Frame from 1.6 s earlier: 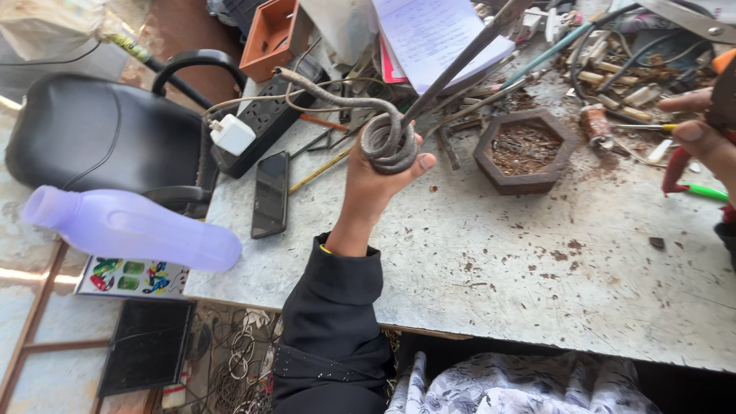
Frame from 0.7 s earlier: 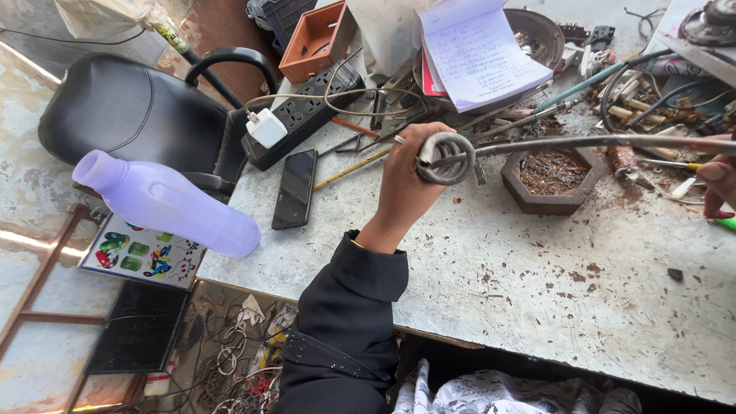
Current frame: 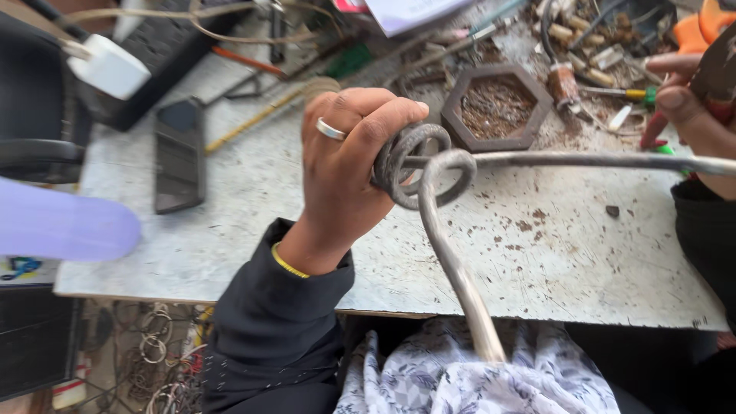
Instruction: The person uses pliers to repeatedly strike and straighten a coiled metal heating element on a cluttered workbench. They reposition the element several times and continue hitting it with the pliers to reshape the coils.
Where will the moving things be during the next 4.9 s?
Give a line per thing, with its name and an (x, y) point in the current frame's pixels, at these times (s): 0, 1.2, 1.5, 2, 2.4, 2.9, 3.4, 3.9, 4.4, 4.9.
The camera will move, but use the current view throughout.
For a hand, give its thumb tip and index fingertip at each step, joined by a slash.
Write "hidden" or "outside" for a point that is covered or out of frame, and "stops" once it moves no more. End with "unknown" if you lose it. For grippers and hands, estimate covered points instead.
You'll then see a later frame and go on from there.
coiled metal heating element: (423, 167) (395, 118) (381, 111) (379, 104) (385, 100) (393, 105) (392, 103) stops
red-handled pliers: (696, 98) (715, 93) (692, 91) (713, 81) (707, 83) (705, 83) (703, 82) (701, 82) (690, 80) (692, 86)
left hand: (433, 142)/(417, 112) (405, 120)/(391, 83) (412, 120)/(385, 87) (405, 119)/(371, 88) (402, 120)/(375, 78) (406, 122)/(383, 80) (401, 121)/(380, 79) stops
right hand: (669, 102)/(657, 77) (663, 106)/(662, 88) (661, 114)/(651, 93) (679, 107)/(666, 97) (675, 108)/(663, 100) (673, 110)/(665, 100) (671, 112)/(668, 97) (646, 125)/(679, 98) (629, 137)/(660, 92) (640, 136)/(651, 95)

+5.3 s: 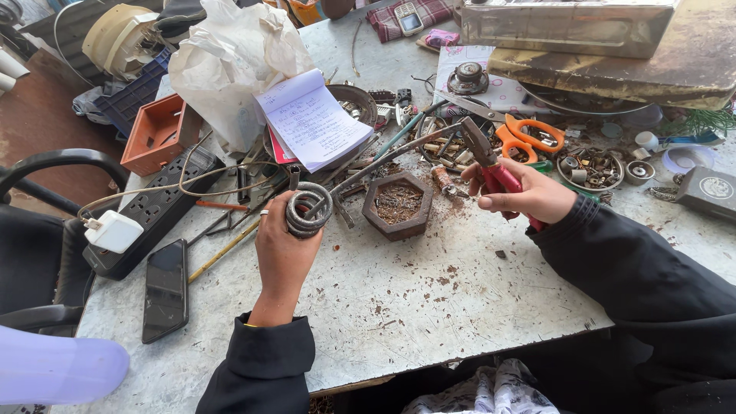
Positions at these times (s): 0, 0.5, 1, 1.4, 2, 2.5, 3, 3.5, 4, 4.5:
coiled metal heating element: (309, 208) (310, 208) (310, 209) (312, 213) (316, 215) (329, 220) (339, 224) (313, 211) (316, 221) (334, 232)
red-handled pliers: (492, 168) (491, 168) (495, 172) (501, 162) (503, 159) (512, 146) (520, 146) (497, 154) (509, 161) (534, 201)
left hand: (323, 219)/(297, 196) (323, 219)/(298, 197) (328, 221)/(300, 197) (333, 224)/(307, 200) (334, 224)/(309, 201) (348, 229)/(326, 210) (360, 240)/(340, 218) (321, 218)/(299, 196) (343, 239)/(320, 210) (364, 254)/(348, 222)
right hand: (482, 204)/(470, 176) (479, 202)/(474, 184) (480, 199)/(479, 187) (483, 193)/(484, 184) (489, 179)/(491, 168) (501, 153)/(508, 139) (521, 151)/(527, 139) (487, 176)/(492, 169) (497, 171)/(502, 163) (497, 188)/(528, 163)

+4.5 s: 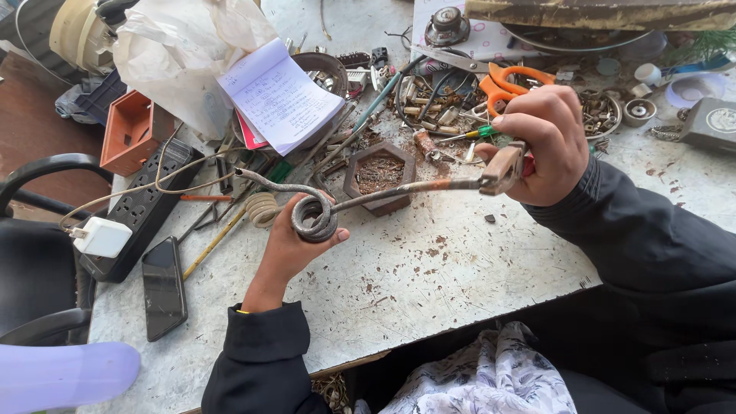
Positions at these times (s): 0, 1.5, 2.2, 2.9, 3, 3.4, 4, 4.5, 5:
coiled metal heating element: (314, 216) (291, 203) (269, 203) (286, 202) (293, 204) (302, 206) (289, 207) (294, 207) (303, 207)
red-handled pliers: (512, 164) (493, 126) (476, 133) (488, 124) (490, 124) stops
left hand: (348, 235)/(328, 204) (317, 209)/(290, 190) (278, 198)/(254, 190) (311, 214)/(283, 187) (321, 218)/(294, 189) (332, 225)/(305, 189) (317, 211)/(285, 191) (313, 211)/(289, 195) (321, 214)/(295, 196)
right hand: (472, 154)/(501, 123) (493, 140)/(492, 121) (468, 161)/(469, 151) (475, 145)/(478, 133) (473, 147)/(482, 131) (461, 174)/(481, 98) (457, 182)/(483, 89) (457, 177)/(481, 96) (485, 139)/(492, 122)

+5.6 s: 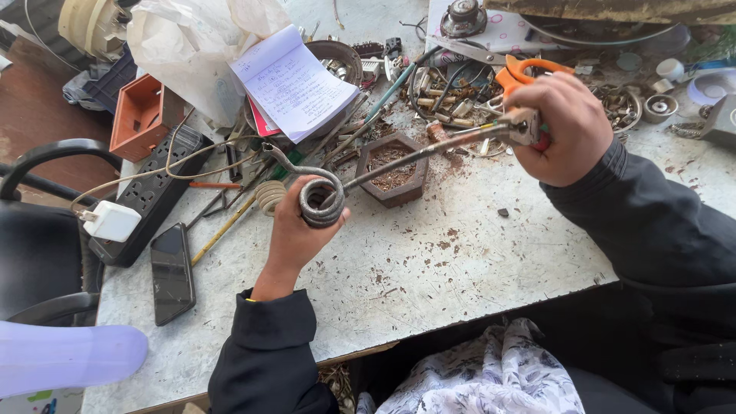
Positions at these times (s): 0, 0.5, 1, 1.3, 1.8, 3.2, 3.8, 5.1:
coiled metal heating element: (322, 199) (270, 183) (289, 180) (291, 176) (297, 180) (318, 180) (339, 175) (398, 162)
red-handled pliers: (529, 130) (534, 122) (509, 111) (503, 111) (507, 107) (510, 103) (535, 78) hidden
left hand: (349, 212)/(325, 183) (305, 177)/(270, 171) (317, 185)/(284, 167) (316, 185)/(284, 163) (323, 190)/(293, 167) (342, 201)/(307, 164) (352, 224)/(309, 159) (376, 234)/(367, 172)
right hand: (508, 132)/(516, 104) (497, 157)/(506, 93) (524, 122)/(481, 90) (535, 120)/(472, 90) (519, 134)/(478, 83) (504, 129)/(492, 82) (506, 101)/(518, 59) (528, 56)/(542, 64)

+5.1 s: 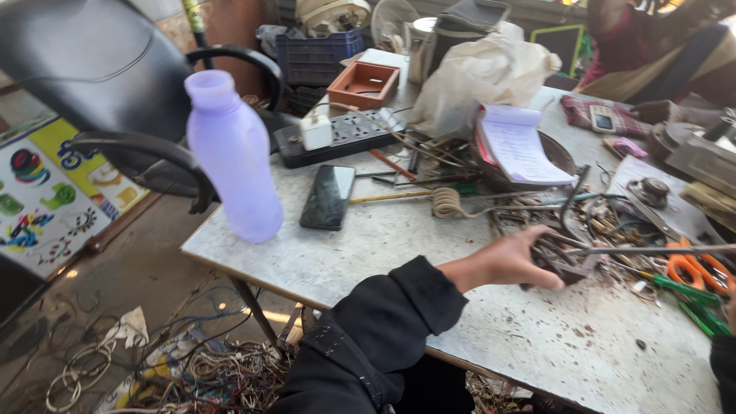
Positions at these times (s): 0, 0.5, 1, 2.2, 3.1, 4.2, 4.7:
coiled metal heating element: (563, 251) (586, 249) hidden (652, 265) (654, 318) (556, 213) (594, 216)
red-handled pliers: hidden hidden hidden hidden outside outside (709, 254)
left hand: (553, 286)/(551, 240) (586, 297)/(581, 217) (586, 269)/(562, 183) (564, 283)/(547, 216) (631, 358)/(649, 291) (555, 233)/(566, 194) (581, 229)/(582, 200)

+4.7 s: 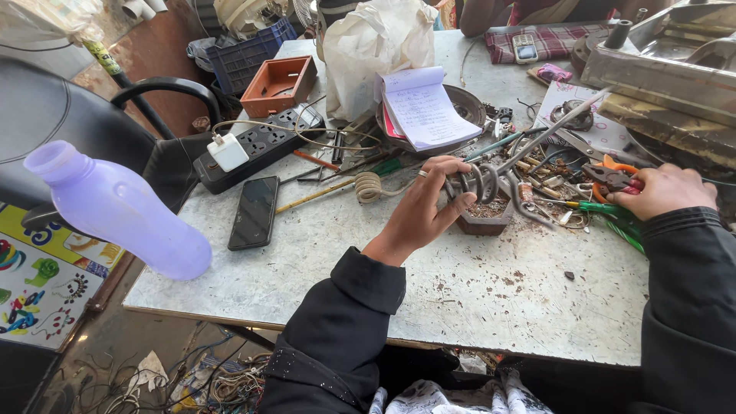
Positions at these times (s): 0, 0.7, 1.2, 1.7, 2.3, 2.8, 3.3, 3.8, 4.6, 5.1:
coiled metal heating element: (481, 184) (459, 183) (472, 208) (515, 153) (522, 142) (486, 170) (489, 169) (470, 191) (466, 199) (474, 201)
red-handled pliers: (623, 182) (627, 206) (646, 207) stops
left hand: (473, 200)/(465, 171) (443, 171)/(445, 163) (448, 177)/(460, 175) (390, 146)/(399, 133) (397, 152)/(409, 141) (428, 169)/(437, 154) (444, 180)/(454, 164) (447, 174)/(446, 161) (440, 173)/(439, 173) (442, 172)/(443, 172)
right hand: (608, 201)/(638, 187) (631, 222)/(638, 202) (553, 228)/(540, 191) (577, 216)/(565, 192) (583, 210)/(573, 187) (554, 221)/(550, 204) (558, 222)/(559, 208) (544, 227)/(545, 213) (540, 232)/(540, 218) (546, 219)/(547, 209)

